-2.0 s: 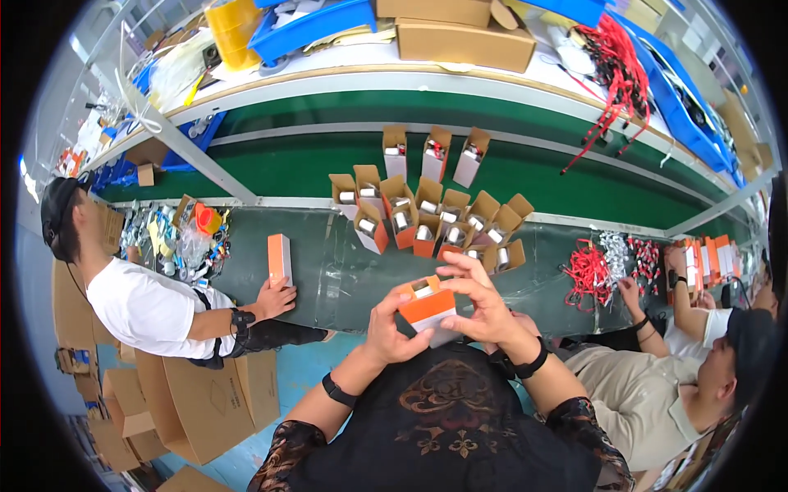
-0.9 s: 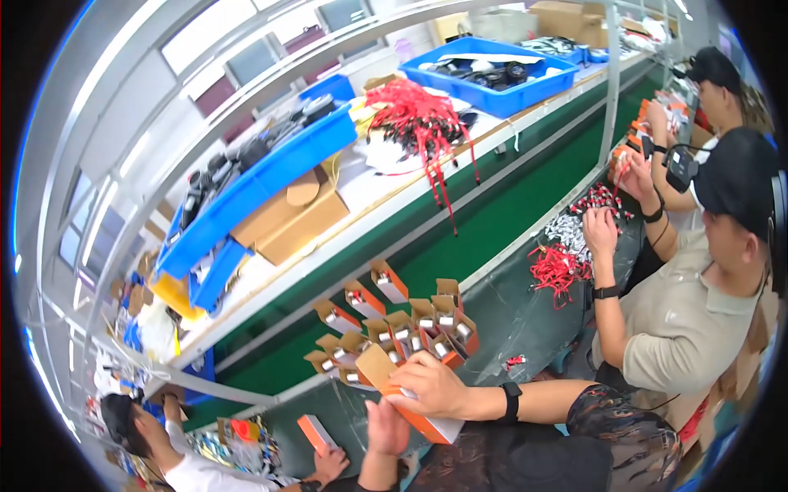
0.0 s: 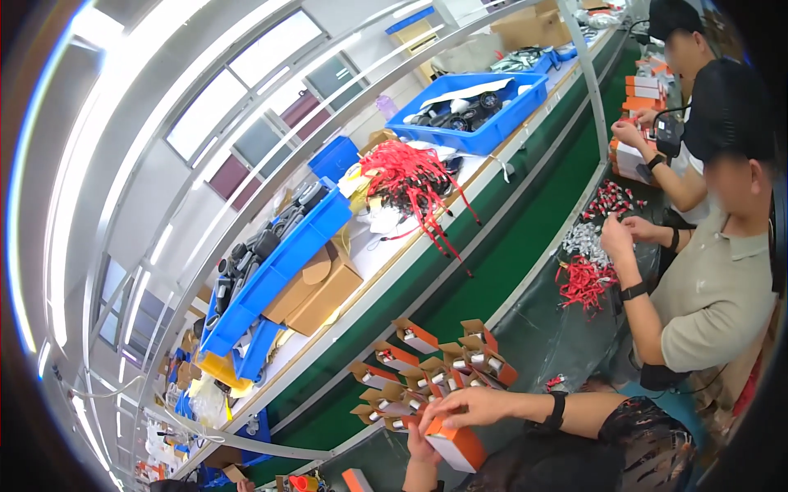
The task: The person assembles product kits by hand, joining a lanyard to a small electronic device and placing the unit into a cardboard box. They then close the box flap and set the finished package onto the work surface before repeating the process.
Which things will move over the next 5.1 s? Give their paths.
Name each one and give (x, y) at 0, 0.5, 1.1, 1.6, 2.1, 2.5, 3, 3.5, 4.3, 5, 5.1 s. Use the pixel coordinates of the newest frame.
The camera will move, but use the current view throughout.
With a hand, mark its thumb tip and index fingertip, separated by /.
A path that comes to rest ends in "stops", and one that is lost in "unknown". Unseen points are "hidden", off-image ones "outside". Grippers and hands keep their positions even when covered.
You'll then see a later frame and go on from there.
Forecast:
orange and white cardboard box: (453, 442) (462, 440) (455, 432) (423, 455) (387, 466) (399, 480) (363, 471) (351, 476) stops
orange and white cardboard box: (403, 423) (403, 423) (403, 423) (403, 423) (403, 423) (403, 423) (403, 423) (403, 423) (400, 449) (409, 447) (409, 443)
red lanyard and white cable bundle: (555, 381) (555, 381) (555, 381) (555, 381) (555, 381) (555, 381) (555, 381) (514, 406) (397, 451) hidden hidden
left hand: (415, 421)/(441, 403) (442, 433)/(435, 404) (472, 435)/(443, 399) (467, 432)/(442, 406) (469, 446)/(435, 427) (472, 479)/(459, 464) (389, 485)/(364, 489) (430, 436)/(394, 442) (432, 444)/(401, 453) (439, 443)/(411, 445) (439, 442)/(408, 445)
right hand: (448, 431)/(430, 418) (432, 432)/(437, 423) (450, 414)/(450, 409) (444, 423)/(438, 418) (445, 435)/(435, 425) (437, 457)/(421, 443) (571, 419)/(570, 407) (559, 395)/(553, 393) (412, 452)/(409, 442) (431, 460)/(427, 445) (434, 459)/(424, 447)

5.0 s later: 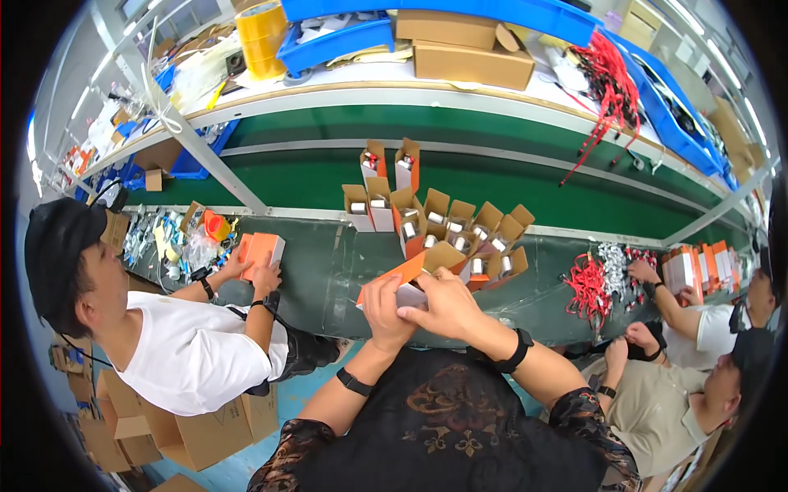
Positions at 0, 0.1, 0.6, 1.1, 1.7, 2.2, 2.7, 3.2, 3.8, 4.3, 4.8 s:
orange and white cardboard box: (408, 280) (418, 277) (464, 279) (474, 284) (471, 272) (418, 267) (388, 270) (330, 274) (324, 266) (316, 255) (316, 255)
orange and white cardboard box: (358, 209) (358, 209) (358, 209) (358, 209) (358, 209) (358, 209) (358, 209) (358, 209) (358, 209) (367, 241) (412, 274)
red lanyard and white cable bundle: hidden hidden hidden hidden hidden hidden hidden (494, 322) (477, 341) (459, 305) (425, 274)
left hand: (419, 295)/(399, 276) (421, 295)/(395, 274) (453, 299)/(428, 269) (463, 297)/(439, 264) (444, 294)/(428, 259) (439, 295)/(417, 258) (418, 310)/(395, 272) (324, 281)/(307, 264) (358, 241)/(331, 214) (374, 260)/(353, 239) (421, 298)/(398, 267)
right hand: (407, 309)/(412, 289) (416, 312)/(417, 292) (437, 300)/(440, 285) (450, 305)/(468, 271) (460, 279)/(458, 253) (438, 293)/(437, 261) (413, 311)/(407, 277) (498, 353)/(503, 343) (484, 344)/(487, 336) (464, 312)/(465, 299) (436, 293)/(434, 281)

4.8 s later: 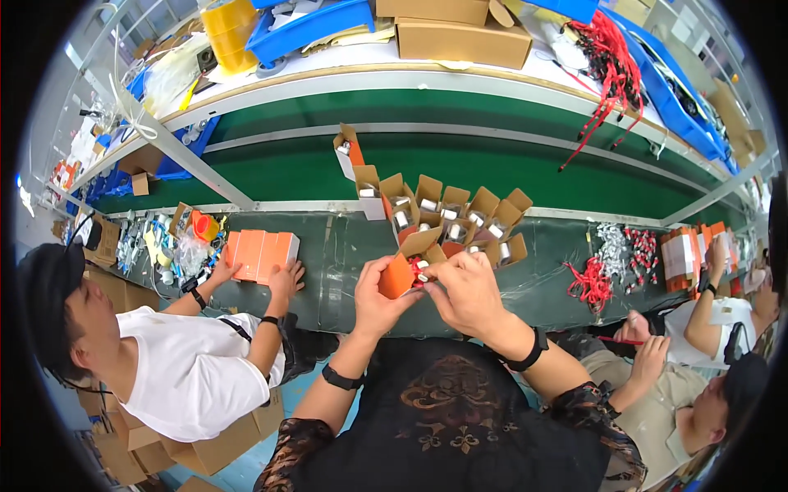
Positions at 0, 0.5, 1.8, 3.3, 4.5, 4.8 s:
orange and white cardboard box: (406, 268) (437, 284) (490, 307) (400, 300) (321, 283) (308, 273)
red lanyard and white cable bundle: (420, 269) (444, 282) hidden hidden hidden hidden
left hand: (418, 290)/(392, 259) (436, 311)/(421, 277) (465, 316)/(463, 255) (412, 292)/(407, 254) (323, 262)/(320, 255) (308, 252)/(300, 245)
right hand: (433, 287)/(430, 275) (438, 325)/(441, 307) (479, 306)/(478, 281) (422, 291)/(415, 265) (397, 297)/(395, 275) (475, 346)/(480, 335)

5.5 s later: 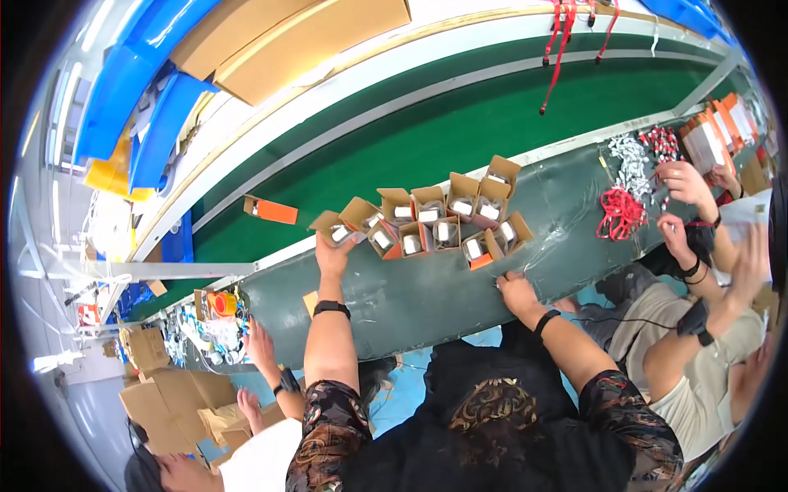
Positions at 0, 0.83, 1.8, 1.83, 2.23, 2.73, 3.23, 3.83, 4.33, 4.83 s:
orange and white cardboard box: (336, 231) (367, 353) (429, 465) (449, 467) (512, 440) (500, 457) outside (333, 404) (346, 310) (305, 350)
left hand: (355, 239)/(334, 223) (406, 314)/(380, 301) (438, 336)/(380, 301) (437, 338)/(387, 301) (401, 310)/(375, 262) (420, 325)/(416, 287) (442, 334)/(430, 291) (387, 322)/(369, 303) (331, 291)/(314, 278) (371, 327)/(365, 320)
right hand: (504, 287)/(502, 283) (413, 314)/(398, 308) (446, 353)/(435, 309) (444, 353)/(433, 312) (416, 320)/(428, 300) (436, 316)/(427, 302) (458, 322)/(439, 302) (441, 329)/(426, 307) (526, 328)/(529, 320) (575, 235)/(574, 236)

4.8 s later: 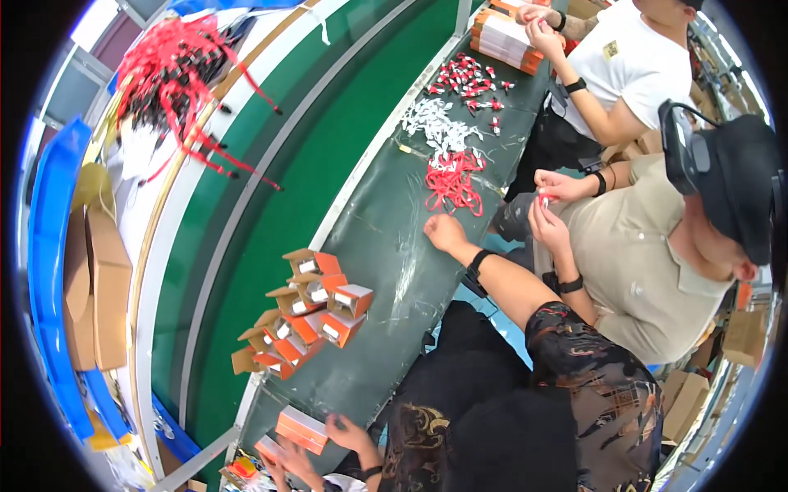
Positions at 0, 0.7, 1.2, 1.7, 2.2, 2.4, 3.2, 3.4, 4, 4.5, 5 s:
red lanyard: hidden (434, 202) (384, 231) (359, 265) (325, 313) (328, 342) (345, 369) (357, 360) (361, 283) (413, 316) (398, 366)
short white USB cable: hidden hidden hidden hidden (314, 305) (314, 334) (333, 342) (348, 340) (430, 211) (381, 289) (304, 432)
red lanyard: hidden hidden (396, 238) (385, 298) (385, 238) (413, 289) hidden hidden hidden hidden hidden
left hand: (340, 419)/(332, 417) (367, 408)/(364, 406) (349, 356)/(341, 349) (355, 262)/(362, 250) (287, 288)/(313, 282) (268, 320)/(294, 300) (341, 354)/(337, 334) (337, 344)/(348, 336) (325, 255)/(347, 246) (401, 283)/(406, 256) (370, 318)/(379, 308)
right hand: (428, 230)/(429, 230) (427, 209)/(428, 208) (389, 208)/(392, 204) (350, 235)/(338, 224) (340, 140)/(321, 145) (292, 222)/(271, 207) (338, 350)/(321, 323) (358, 350)/(352, 328) (426, 231)/(436, 241) (367, 298)/(395, 297) (316, 455)/(343, 425)

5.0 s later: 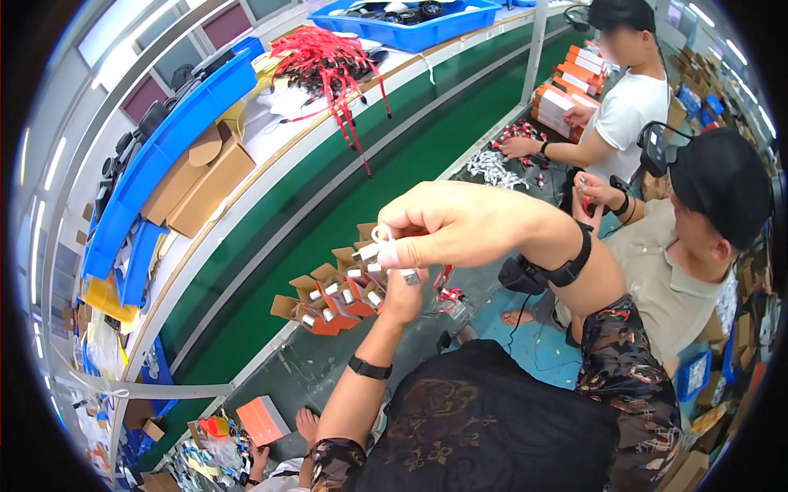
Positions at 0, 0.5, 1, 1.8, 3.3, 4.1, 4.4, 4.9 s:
red lanyard: (441, 278) (422, 259) (433, 292) (400, 334) (404, 392) (429, 425) (415, 423) (354, 379)
short white USB cable: (379, 248) (449, 188) (452, 261) (395, 333) (405, 404) (418, 407) (417, 430) (350, 380)
left hand: (422, 264)/(429, 265) (397, 307)/(410, 312) (396, 338)/(391, 334) (388, 337)/(384, 335) (398, 371)/(398, 356) (417, 411)/(423, 411) (405, 412)/(406, 409) (348, 381)/(357, 372)
right hand: (382, 261)/(403, 263) (449, 188)/(446, 200) (447, 277)/(452, 271) (391, 325)/(393, 326) (416, 400)/(415, 402) (425, 410)/(426, 406) (418, 423)/(421, 422) (365, 393)/(357, 387)

